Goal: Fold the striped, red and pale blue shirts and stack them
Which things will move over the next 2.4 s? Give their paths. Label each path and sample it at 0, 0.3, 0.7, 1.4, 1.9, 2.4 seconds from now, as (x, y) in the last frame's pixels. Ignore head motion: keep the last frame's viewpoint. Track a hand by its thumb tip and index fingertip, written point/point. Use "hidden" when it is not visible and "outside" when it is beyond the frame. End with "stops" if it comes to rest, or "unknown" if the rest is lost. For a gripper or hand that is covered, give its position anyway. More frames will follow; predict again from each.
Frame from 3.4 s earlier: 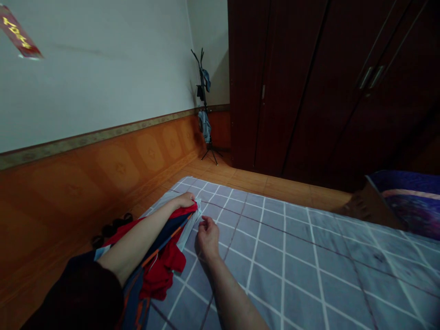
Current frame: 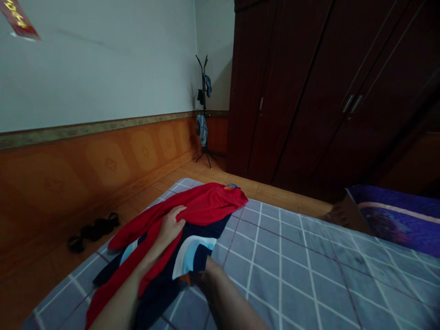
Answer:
red shirt with cartoon eyes: (168, 234) (160, 234) (164, 234) (166, 234) (157, 241) (166, 248)
navy shirt with pale blue and white bands: hidden (178, 261) (178, 265) (183, 265) (187, 262) (143, 314)
left hand: (182, 219)/(187, 205) (169, 206)/(172, 204) (176, 205)/(179, 214) (183, 211)/(184, 202) (176, 262)/(173, 256) (197, 256)/(198, 260)

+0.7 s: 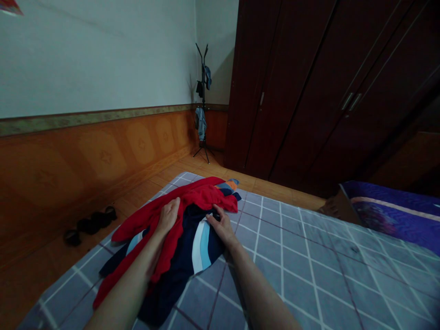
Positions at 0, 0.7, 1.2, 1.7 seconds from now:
red shirt with cartoon eyes: (168, 227) (171, 227) (164, 234) (173, 241)
navy shirt with pale blue and white bands: (186, 257) (189, 256) (194, 254) (155, 303)
left hand: (180, 199)/(183, 207) (187, 204)/(187, 195) (183, 254)/(180, 248) (205, 248)/(206, 251)
right hand: (207, 216)/(211, 205) (217, 213)/(220, 202) (219, 211)/(220, 206) (198, 220)/(201, 231)

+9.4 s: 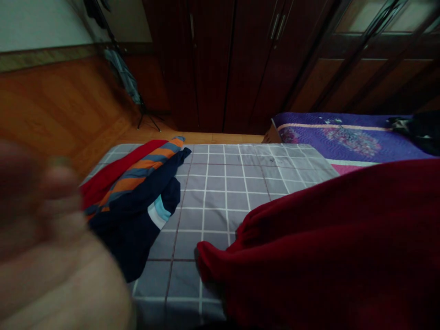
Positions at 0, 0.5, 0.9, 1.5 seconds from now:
red shirt with cartoon eyes: hidden (292, 208) (290, 214) (218, 215)

